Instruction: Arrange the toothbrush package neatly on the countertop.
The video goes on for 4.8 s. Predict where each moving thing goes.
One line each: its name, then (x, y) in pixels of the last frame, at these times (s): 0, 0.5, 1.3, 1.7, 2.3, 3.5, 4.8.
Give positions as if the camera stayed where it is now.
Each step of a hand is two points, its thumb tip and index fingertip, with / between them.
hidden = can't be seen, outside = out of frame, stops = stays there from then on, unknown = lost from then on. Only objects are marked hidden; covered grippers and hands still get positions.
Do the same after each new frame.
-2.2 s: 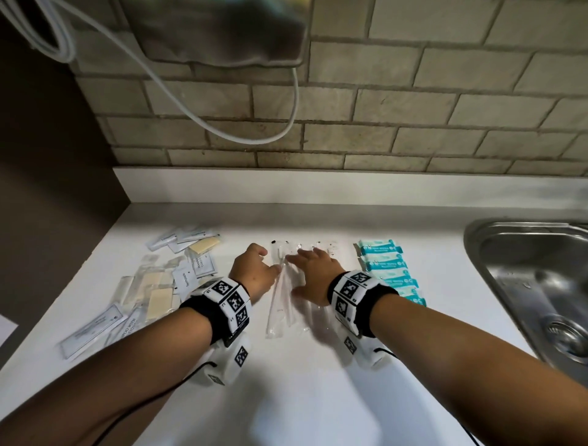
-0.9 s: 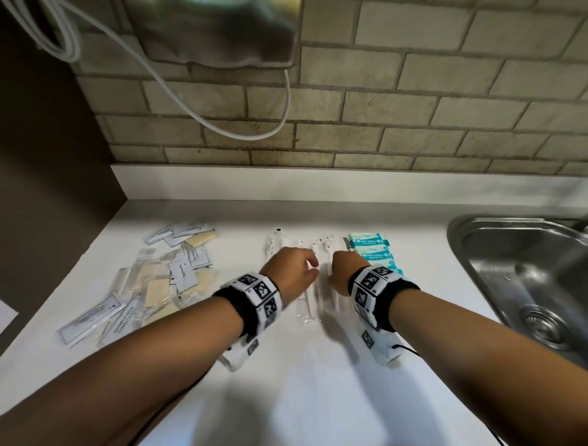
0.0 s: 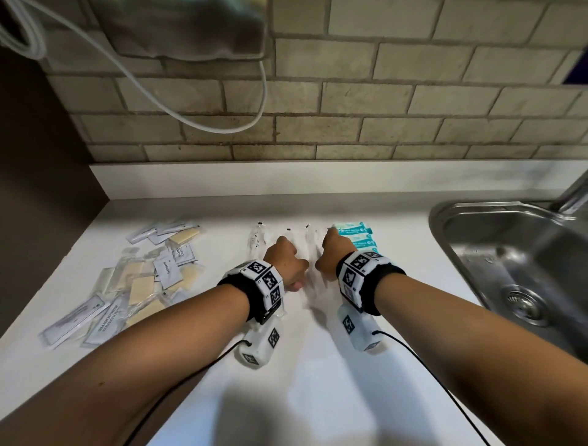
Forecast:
clear-wrapped toothbrush: (254, 246) (254, 246) (254, 246) (254, 246) (254, 246) (254, 237) (237, 271)
clear-wrapped toothbrush: (261, 244) (261, 244) (261, 244) (261, 244) (261, 244) (261, 232) (263, 260)
clear-wrapped toothbrush: (293, 262) (307, 277) (307, 265) stops
clear-wrapped toothbrush: (312, 262) (315, 267) (302, 242) stops
left hand: (300, 267)/(297, 256) (308, 271)/(300, 264) (325, 292)/(311, 258) (324, 289)/(310, 255) (322, 289)/(309, 254) (290, 277)/(288, 253) (233, 268)/(230, 264)
right hand: (323, 263)/(330, 243) (331, 266)/(326, 257) (317, 287)/(326, 254) (323, 286)/(328, 250) (319, 288)/(326, 251) (305, 273)/(302, 254) (302, 268)/(298, 265)

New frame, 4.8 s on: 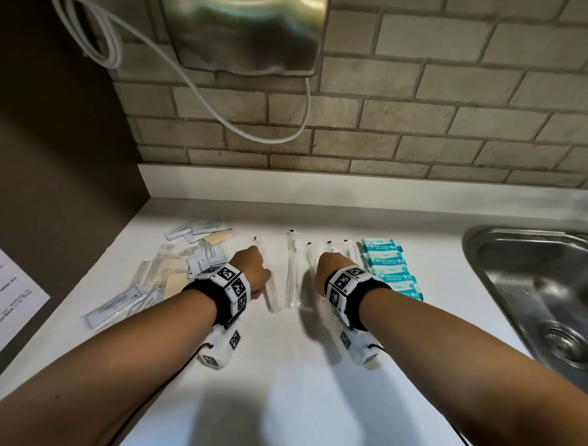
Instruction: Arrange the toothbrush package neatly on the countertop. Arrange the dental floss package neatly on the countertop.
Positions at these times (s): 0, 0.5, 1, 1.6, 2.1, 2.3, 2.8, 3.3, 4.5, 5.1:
clear-wrapped toothbrush: (266, 276) (259, 248) (259, 248) (259, 248) (259, 248) (259, 248) (268, 274) (283, 276) (279, 267) (279, 267)
clear-wrapped toothbrush: (293, 269) (293, 269) (298, 273) (303, 275) (304, 276) (304, 276) (299, 256) stops
clear-wrapped toothbrush: (311, 271) (311, 271) (314, 274) (320, 268) (319, 258) stops
left hand: (263, 273)/(260, 269) (302, 287)/(297, 256) (307, 303)/(302, 265) (309, 303)/(301, 265) (311, 303)/(303, 265) (311, 299)/(304, 263) (285, 299)/(272, 266) (291, 307)/(288, 271) (278, 276)/(274, 254) (193, 311)/(177, 287)
right hand: (331, 279)/(327, 276) (317, 299)/(315, 272) (315, 302)/(315, 276) (317, 313)/(321, 280) (316, 308)/(320, 273) (311, 301)/(316, 277) (294, 311)/(297, 286) (301, 312)/(299, 273) (283, 296)/(281, 263) (213, 260)/(224, 254)

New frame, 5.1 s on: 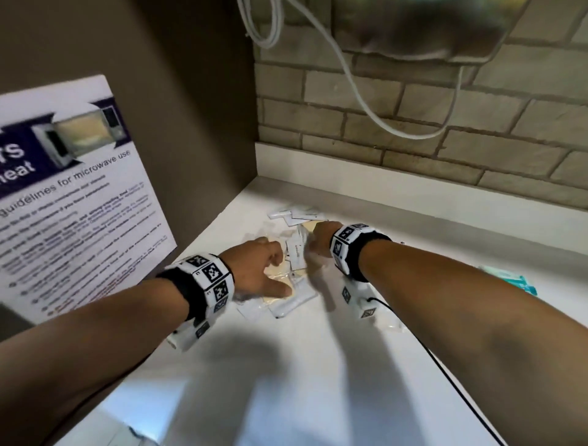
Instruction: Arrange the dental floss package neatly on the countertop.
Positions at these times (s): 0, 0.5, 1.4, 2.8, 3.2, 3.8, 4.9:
stack of white floss sachets: hidden hidden (289, 235) (292, 236) (225, 247) (222, 194) (229, 200)
left hand: (292, 294)/(279, 266) (298, 298)/(288, 277) (287, 233)/(275, 232) (267, 224)/(285, 206) (211, 238)/(215, 211) (202, 183)/(210, 173) (215, 201)/(228, 183)
right hand: (311, 248)/(321, 244) (317, 249)/(328, 239) (330, 240)/(333, 234) (288, 221)/(292, 216) (252, 235)/(247, 237) (244, 279)/(232, 276) (234, 246)/(238, 227)

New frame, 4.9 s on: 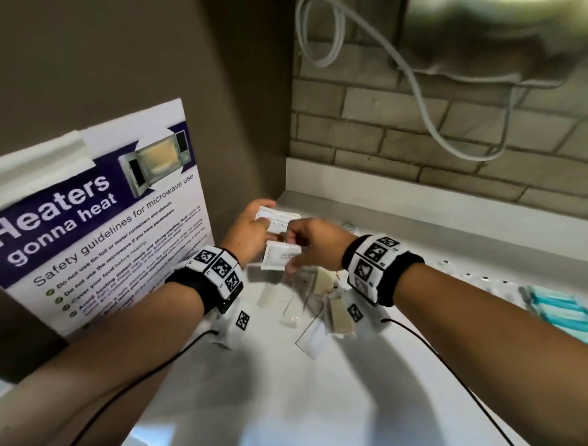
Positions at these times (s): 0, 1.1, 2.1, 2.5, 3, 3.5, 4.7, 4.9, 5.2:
stack of white floss sachets: (278, 221) (312, 219) (294, 210) (299, 213) (286, 221) (319, 240) (303, 224) (301, 220) (304, 217)
wrapped cream soap bar: (341, 315) (342, 310) (336, 292) stops
long white flat packet: (315, 336) (315, 336) (315, 336) (315, 336) (315, 336) (315, 336) (315, 336) (315, 336) (301, 332)
left hand: (264, 221)/(277, 202) (306, 214)/(309, 192) (286, 206)/(284, 184) (291, 208)/(289, 189) (275, 213)/(277, 198) (322, 205)/(318, 217) (299, 215)/(296, 203) (297, 211)/(294, 199) (301, 209)/(299, 197)
right hand: (290, 270)/(294, 250) (338, 320)/(335, 273) (334, 243)/(330, 227) (333, 238)/(335, 237) (342, 222)/(339, 225) (332, 230)/(342, 220) (334, 267)/(350, 255) (342, 264)/(351, 257) (316, 273)/(312, 269)

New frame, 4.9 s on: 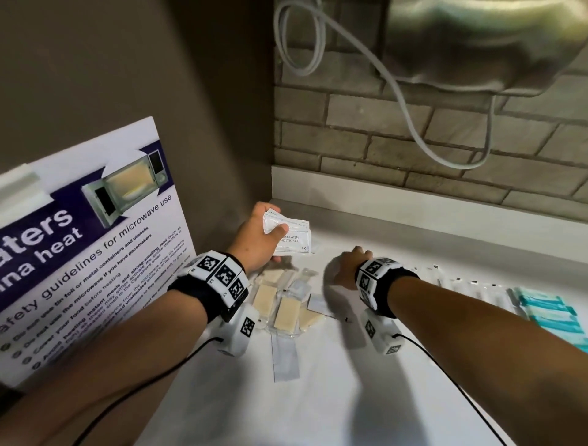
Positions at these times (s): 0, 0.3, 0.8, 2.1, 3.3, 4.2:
stack of white floss sachets: (288, 234) (291, 231) (343, 283) (375, 356) (389, 280) (375, 266)
left hand: (283, 225)/(280, 213) (287, 222)/(284, 210) (343, 273)/(341, 253) (365, 372)/(362, 348) (384, 283)/(373, 254) (367, 261)/(358, 249)
right hand: (332, 275)/(340, 266) (306, 287)/(301, 282) (346, 306)/(368, 256) (382, 379)/(385, 355) (411, 302)/(412, 278) (392, 273)/(385, 260)

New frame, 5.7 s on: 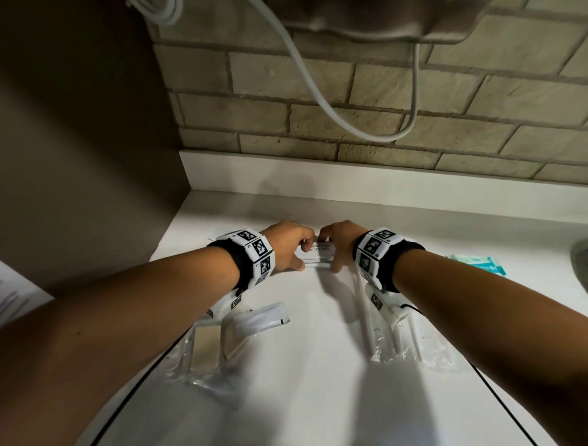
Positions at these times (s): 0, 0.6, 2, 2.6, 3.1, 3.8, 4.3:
stack of white floss sachets: (316, 255) hidden (312, 271) (312, 271) (312, 271) (312, 271) hidden
small bunch of white floss sachets: hidden hidden (232, 265) (196, 278) (137, 270) (149, 277) (141, 270)
white floss sachet: (264, 318) (264, 318) (280, 268) (228, 273) hidden hidden hidden
white floss sachet: (212, 308) (212, 308) (212, 308) hidden hidden hidden (204, 319)
wrapped cream soap bar: (205, 349) (205, 349) (205, 349) (205, 349) (199, 356) (200, 352) (205, 300)
left hand: (305, 267)/(305, 249) (252, 223)/(252, 211) (227, 265)/(233, 249) (182, 275)/(203, 254) (113, 265)/(131, 244) (130, 271)/(147, 254) (121, 264)/(137, 246)
right hand: (333, 270)/(321, 246) (280, 272)/(268, 236) (272, 255)/(264, 247) (202, 267)/(199, 259) (210, 370)/(184, 328) (219, 362)/(192, 334) (211, 322)/(219, 307)

